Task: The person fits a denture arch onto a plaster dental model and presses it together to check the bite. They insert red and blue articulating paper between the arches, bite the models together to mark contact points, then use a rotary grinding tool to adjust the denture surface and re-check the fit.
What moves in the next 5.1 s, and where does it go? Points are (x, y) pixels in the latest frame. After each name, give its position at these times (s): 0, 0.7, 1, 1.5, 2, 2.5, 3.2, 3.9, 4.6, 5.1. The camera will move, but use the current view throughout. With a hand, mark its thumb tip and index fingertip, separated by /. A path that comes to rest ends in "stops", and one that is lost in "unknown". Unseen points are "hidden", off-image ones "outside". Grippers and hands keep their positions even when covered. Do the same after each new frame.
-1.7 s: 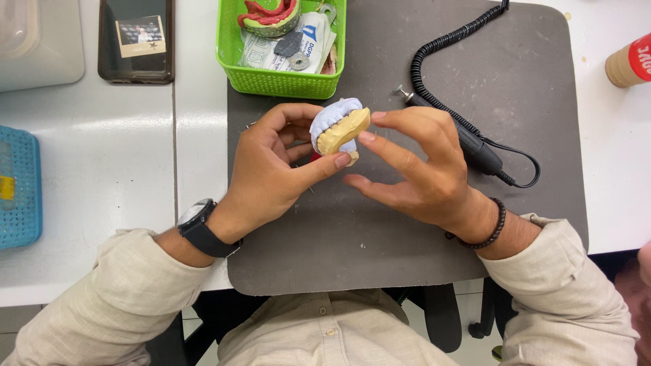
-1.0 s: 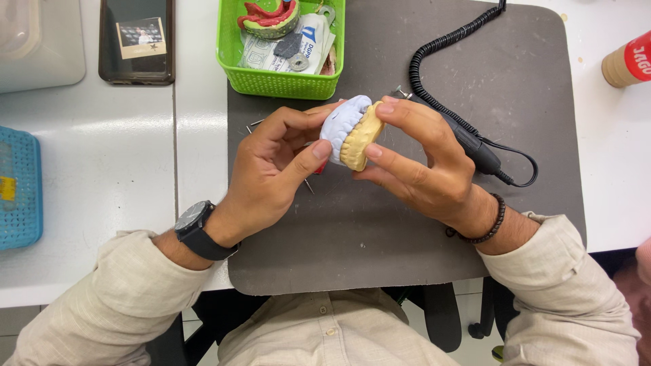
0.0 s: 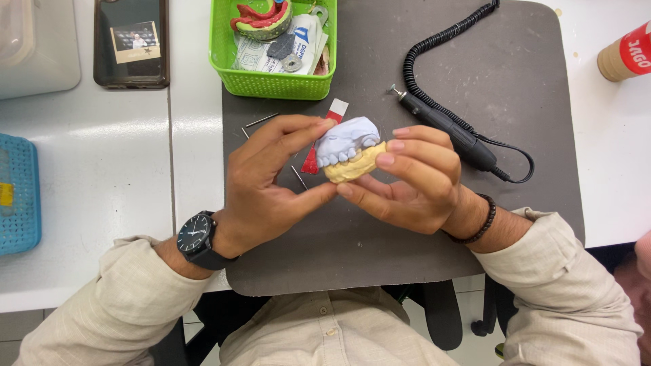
pale blue upper dental model: (347, 138) (342, 133) (344, 135) (347, 140) (349, 145) (350, 152) (353, 156) (360, 166) (364, 192) (353, 215)
yellow lower dental model: (357, 164) (343, 156) (347, 157) (350, 162) (352, 167) (351, 173) (357, 177) (362, 190) (366, 217) (349, 239)
left hand: (337, 182)/(329, 125) (327, 168)/(337, 115) (333, 177)/(336, 118) (340, 184)/(340, 123) (339, 189)/(341, 127) (337, 186)/(348, 134) (341, 193)/(346, 135) (341, 195)/(351, 147) (348, 228)/(352, 168) (349, 237)/(353, 186)
right hand: (351, 177)/(346, 187) (348, 169)/(353, 122) (349, 171)/(357, 121) (354, 172)/(357, 123) (357, 177)/(361, 129) (356, 180)/(357, 131) (355, 191)/(360, 135) (349, 199)/(360, 137) (362, 223)/(406, 173) (378, 254)/(410, 222)

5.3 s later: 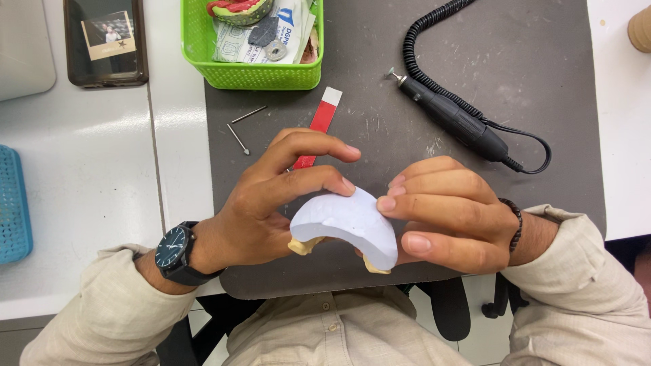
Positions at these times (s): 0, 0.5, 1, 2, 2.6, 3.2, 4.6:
pale blue upper dental model: (346, 220) (345, 228) (346, 230) (346, 225) (339, 147) (265, 85) (309, 60)
yellow lower dental model: (341, 244) (301, 250) (300, 254) (301, 247) (337, 182) (269, 132) (322, 124)
left hand: (343, 238)/(348, 187) (344, 241)/(352, 198) (345, 240)/(353, 202) (347, 234)/(356, 189) (323, 180)/(325, 140) (283, 120)/(236, 85) (308, 96)/(288, 55)
right hand: (383, 253)/(407, 234) (388, 244)/(399, 247) (385, 236)/(393, 253) (375, 236)/(391, 235) (348, 197)/(342, 97) (343, 139)/(339, 103) (340, 97)/(344, 91)

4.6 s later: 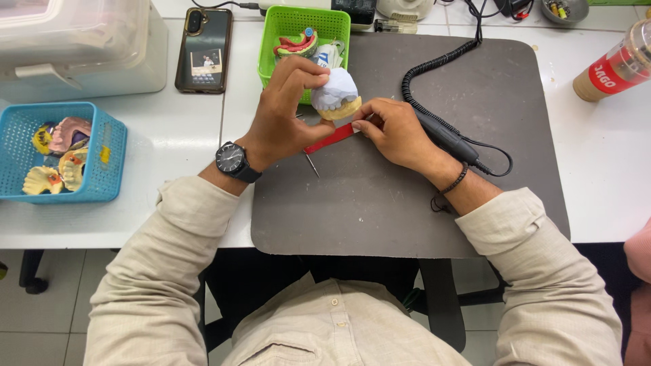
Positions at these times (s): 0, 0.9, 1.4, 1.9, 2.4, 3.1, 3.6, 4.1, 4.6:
pale blue upper dental model: (335, 88) (315, 83) (344, 122) (330, 143) (329, 138) (318, 106) (329, 131) (330, 141) (328, 143)
yellow lower dental model: (342, 109) (324, 97) (343, 137) (342, 138) (340, 140) (340, 140) (340, 140) hidden hidden
red and blue articulating paper strip: (333, 136) (342, 142) (385, 82) (391, 149) (392, 167) (365, 162) stops
left hand: (331, 117)/(321, 81) (315, 112)/(301, 71) (327, 151)/(345, 119) (334, 177)/(336, 146) (331, 161)/(336, 136) (324, 131)/(320, 99) (329, 156)/(340, 130) (329, 167)/(340, 144) (328, 168)/(338, 145)
right hand: (355, 125)/(359, 121) (371, 140)/(366, 137) (414, 84)/(416, 80) (402, 141)/(402, 127) (401, 168)/(402, 163) (380, 163)/(376, 153) (377, 164)/(375, 161) (375, 164)/(372, 159) (375, 164)/(370, 157)

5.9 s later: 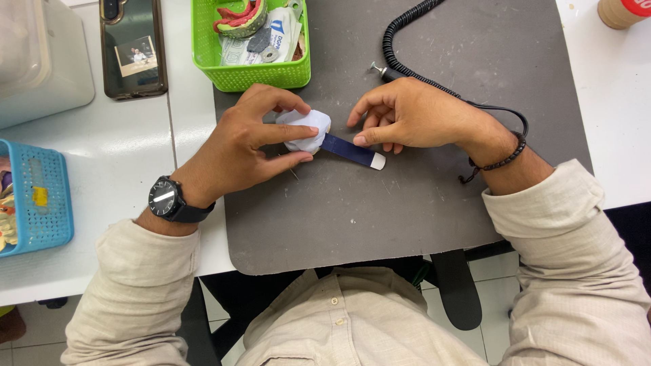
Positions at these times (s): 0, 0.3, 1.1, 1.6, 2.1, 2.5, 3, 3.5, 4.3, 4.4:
pale blue upper dental model: (304, 130) (304, 129) (313, 114) (306, 97) (308, 94) (319, 90) (321, 96) (318, 97) (320, 96) (324, 94)
yellow lower dental model: hidden hidden (313, 137) (303, 118) (304, 113) (318, 113) (322, 120) (320, 117) (321, 113) (325, 114)
red and blue articulating paper strip: (351, 151) (351, 151) (346, 151) (341, 132) (333, 72) (366, 36) (367, 31) (359, 26) (356, 25) (363, 30)
left hand: (306, 160)/(318, 135) (304, 170)/(314, 131) (293, 146)/(314, 107) (303, 130)/(297, 80) (318, 129)/(300, 82) (313, 131)/(311, 78) (303, 123)/(313, 84) (305, 126)/(308, 82) (310, 131)/(311, 81) (310, 135)/(309, 84)
right hand: (358, 141)/(353, 126) (349, 157)/(334, 104) (339, 144)/(335, 95) (391, 58)/(357, 63) (328, 148)/(317, 136) (334, 142)/(332, 118) (341, 156)/(336, 126) (341, 153)/(336, 132) (344, 150)/(342, 125) (347, 146)/(341, 136)

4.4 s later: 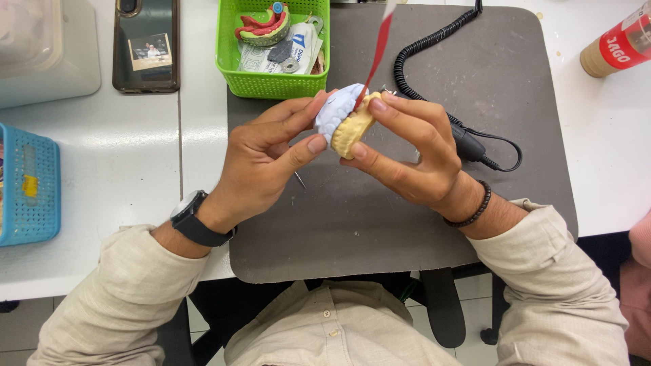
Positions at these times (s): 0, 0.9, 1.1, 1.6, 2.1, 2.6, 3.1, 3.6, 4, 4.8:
pale blue upper dental model: (337, 109) (345, 148) (346, 147) (339, 135) (332, 125) (334, 117) (333, 128) (336, 133) (336, 135) (336, 115)
yellow lower dental model: (354, 128) (357, 172) (356, 173) (345, 160) (339, 143) (355, 128) (356, 134) (359, 132) (359, 134) (358, 125)
red and blue articulating paper strip: (377, 53) (404, 201) (403, 203) (393, 175) (368, 80) (370, 42) (369, 48) (339, 70) (339, 69) (373, 50)
left hand: (319, 146)/(324, 97) (340, 184)/(328, 138) (338, 181)/(331, 138) (330, 173)/(327, 117) (338, 165)/(327, 106) (326, 149)/(329, 98) (330, 153)/(332, 100) (332, 149)/(332, 96) (331, 156)/(331, 97) (317, 145)/(323, 96)
right hand: (352, 160)/(352, 150) (353, 193)/(356, 192) (351, 192)/(363, 191) (358, 187)/(390, 175) (339, 168)/(337, 153) (347, 167)/(362, 129) (348, 180)/(362, 128) (362, 170)/(366, 101) (363, 172)/(367, 109) (354, 166)/(366, 133)

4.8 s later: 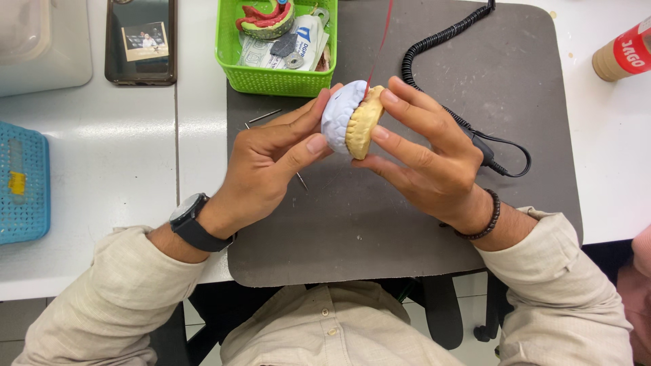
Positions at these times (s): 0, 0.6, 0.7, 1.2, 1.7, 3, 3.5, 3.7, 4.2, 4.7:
pale blue upper dental model: (341, 114) (340, 128) (341, 130) (334, 130) (344, 124) (340, 122) (341, 115) (339, 115) (336, 114) (328, 109)
yellow lower dental model: (363, 125) (355, 147) (355, 150) (348, 149) (360, 146) (360, 142) (354, 137) (351, 136) (349, 132) (340, 122)
red and blue articulating paper strip: (381, 47) (388, 96) (388, 105) (358, 72) (395, 63) (390, 60) (377, 57) (371, 60) (358, 65) (332, 53)
left hand: (320, 145)/(327, 93) (346, 178)/(335, 103) (339, 178)/(333, 109) (341, 181)/(326, 112) (320, 145)/(336, 113) (328, 153)/(336, 108) (318, 137)/(334, 103) (335, 164)/(336, 100) (342, 159)/(338, 98) (335, 147)/(329, 96)
right hand: (357, 166)/(372, 134) (357, 164)/(346, 169) (356, 165)/(343, 170) (353, 168)/(342, 164) (353, 177)/(358, 165) (352, 176)/(359, 160) (349, 169)/(348, 155) (350, 165)/(342, 153) (344, 167)/(345, 154) (364, 160)/(381, 142)

